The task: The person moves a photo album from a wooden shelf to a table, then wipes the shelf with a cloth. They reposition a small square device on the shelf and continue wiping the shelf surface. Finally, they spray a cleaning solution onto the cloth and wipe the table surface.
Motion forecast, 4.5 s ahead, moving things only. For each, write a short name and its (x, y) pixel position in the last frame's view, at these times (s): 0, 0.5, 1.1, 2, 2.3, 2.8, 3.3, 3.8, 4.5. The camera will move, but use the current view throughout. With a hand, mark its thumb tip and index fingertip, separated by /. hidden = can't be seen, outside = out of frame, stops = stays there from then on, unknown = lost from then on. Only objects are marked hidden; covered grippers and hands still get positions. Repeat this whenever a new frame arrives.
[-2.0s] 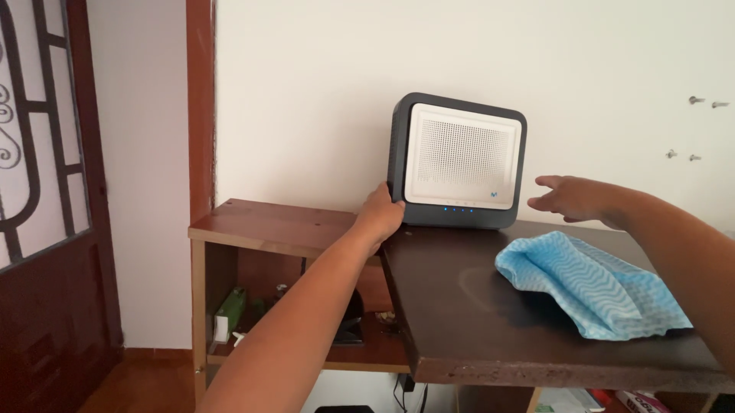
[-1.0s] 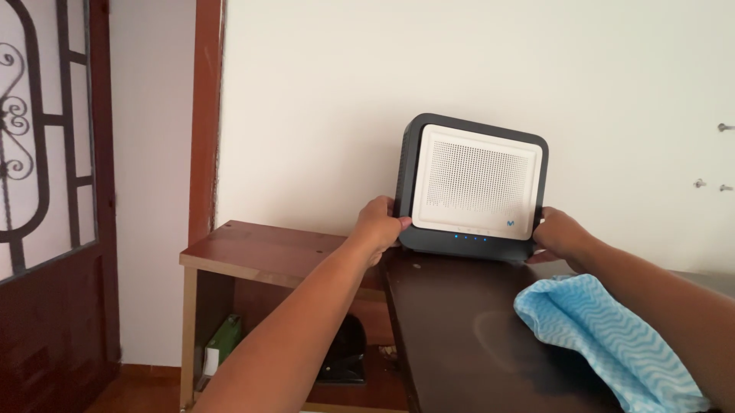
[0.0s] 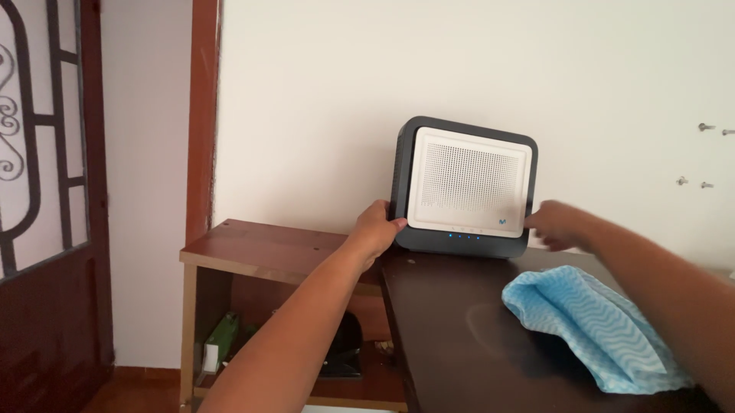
blue and white wavy-patterned cloth: (589, 324) (622, 319) (589, 303) (622, 310) (640, 304) (630, 277) (641, 280) (608, 317) (709, 302)
left hand: (406, 219)/(390, 208) (423, 220)/(430, 216) (458, 275)/(450, 254) (529, 350)/(502, 315) (555, 339)/(503, 314) (597, 321)/(548, 293) (619, 328)/(558, 294) (619, 322)/(571, 283) outside
right hand: (528, 231)/(530, 218) (587, 323)/(545, 295) (555, 308)/(535, 280) (620, 321)/(592, 301) (606, 296)/(609, 285) (603, 272)/(601, 265) (624, 274)/(604, 268) (605, 328)/(560, 302) (689, 302)/(657, 290)

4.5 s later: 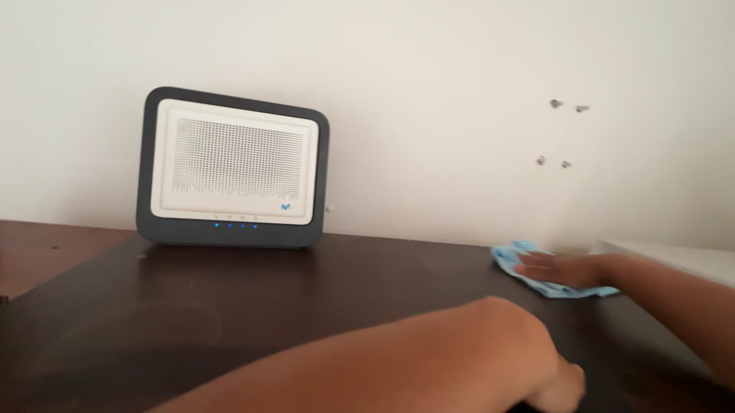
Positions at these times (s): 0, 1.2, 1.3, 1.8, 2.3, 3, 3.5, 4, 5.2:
blue and white wavy-patterned cloth: (547, 273) (551, 319) (608, 319) (526, 335) (546, 303) (327, 264) outside outside outside
left hand: (554, 378)/(523, 351) (516, 370)/(496, 348) (477, 387)/(476, 360) (458, 402)/(458, 341) outside/(183, 323) outside outside outside outside
right hand: (530, 275)/(512, 265) (524, 326)/(501, 291) (607, 333)/(575, 309) (512, 340)/(494, 304) (545, 306)/(533, 283) (275, 260)/(312, 241) outside/(13, 287) outside outside

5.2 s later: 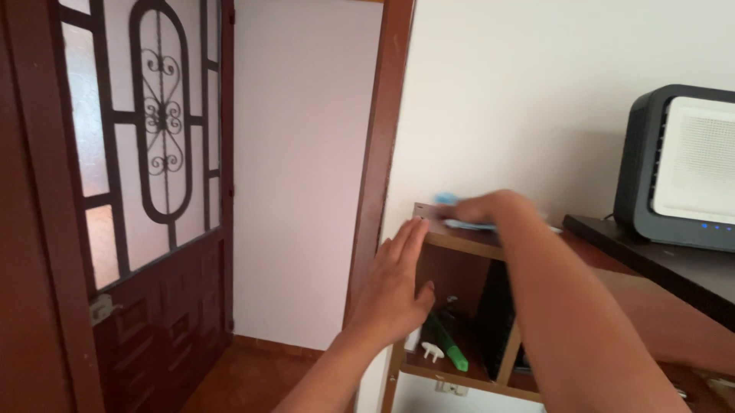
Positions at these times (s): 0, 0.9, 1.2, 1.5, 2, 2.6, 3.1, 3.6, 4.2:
blue and white wavy-patterned cloth: (473, 217) (442, 234) (480, 334) (527, 393) outside outside outside outside outside
left hand: (429, 288)/(421, 221) (413, 259)/(390, 217) (389, 361)/(389, 329) (414, 387)/(433, 356) (479, 326)/(479, 350) (463, 381)/(466, 388) outside outside outside
right hand: (437, 204)/(460, 220) (411, 248)/(415, 227) (499, 324)/(482, 312) (572, 373)/(530, 341) (576, 391)/(530, 376) outside outside outside outside

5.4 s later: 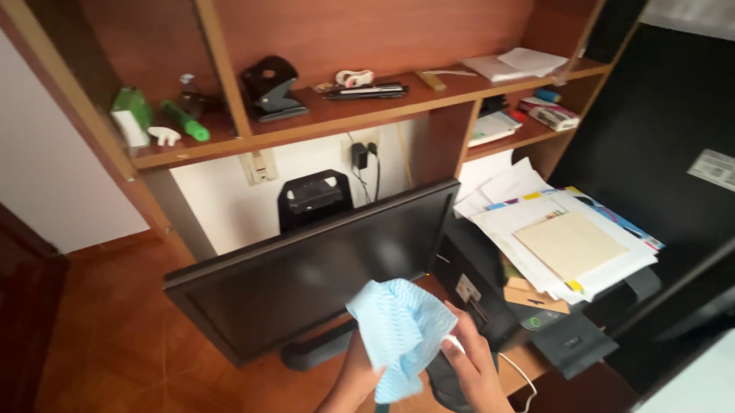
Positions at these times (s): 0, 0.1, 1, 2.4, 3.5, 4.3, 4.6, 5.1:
blue and white wavy-patterned cloth: (401, 329) (422, 332) outside outside outside outside outside outside
right hand: (445, 338)/(441, 305) (434, 352)/(457, 313) outside outside outside outside outside outside

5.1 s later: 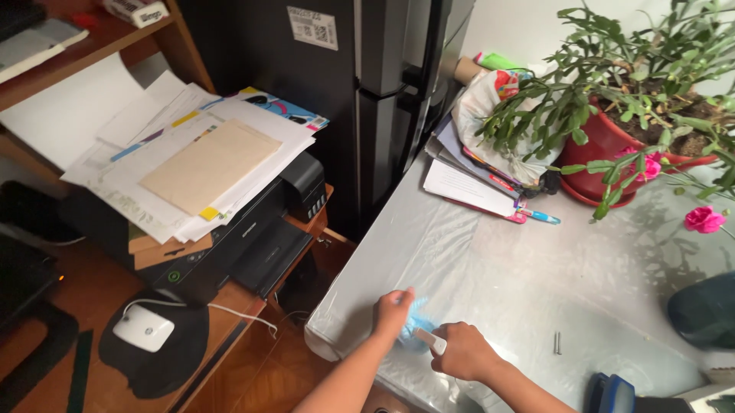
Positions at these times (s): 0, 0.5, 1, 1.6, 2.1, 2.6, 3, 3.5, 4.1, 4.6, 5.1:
blue and white wavy-patterned cloth: (416, 324) (415, 343) (419, 328) (433, 329) (439, 320) (428, 326) (432, 324) (424, 323) (429, 325) (431, 329) (392, 290)
clear spray bottle with white trigger: (448, 374) (455, 380) (471, 385) (468, 378) (468, 379) (468, 380) (470, 379) (469, 379) (468, 378) (472, 374) (479, 369)
left hand: (412, 290)/(411, 304) (418, 302)/(403, 309) (413, 350)/(409, 338) (424, 321)/(444, 306) (441, 323)/(433, 312) (437, 313)/(436, 309) (444, 327)/(436, 319) (434, 315)/(428, 296) (426, 331)/(441, 307) (431, 321)/(440, 308) (402, 311)/(394, 280)
right hand: (439, 362)/(438, 359) (444, 366)/(443, 358) (461, 371)/(467, 370) (461, 366)/(458, 355) (456, 369)/(462, 366) (456, 368)/(457, 359) (459, 370)/(460, 365) (458, 371)/(456, 362) (457, 369)/(457, 362) (460, 364)/(461, 356) (468, 355)/(465, 349)

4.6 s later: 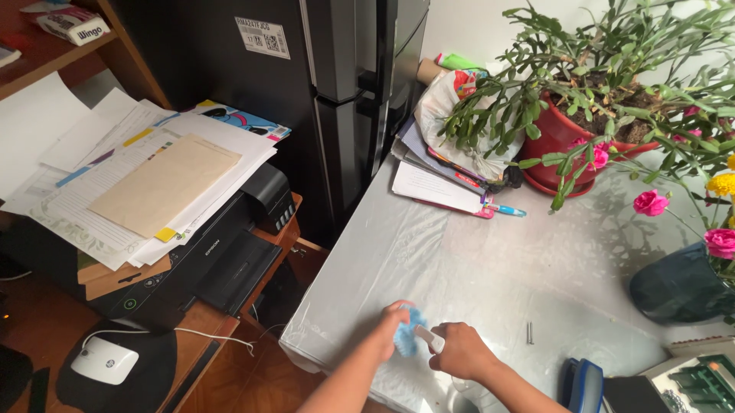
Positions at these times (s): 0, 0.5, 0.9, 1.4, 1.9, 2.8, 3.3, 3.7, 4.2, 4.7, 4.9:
blue and white wavy-patterned cloth: (408, 330) (367, 295) (417, 346) (391, 323) (404, 330) (393, 332) (403, 309) (408, 324) (396, 341) (397, 338) (401, 333)
left hand: (407, 323)/(416, 309) (378, 315)/(368, 285) (419, 385)/(430, 360) (383, 325)/(389, 310) (413, 321)/(402, 323) (406, 312)/(394, 322) (410, 323)/(397, 308) (407, 329)/(403, 299) (396, 305)/(389, 327) (403, 327)/(397, 322) (405, 331)/(402, 306)

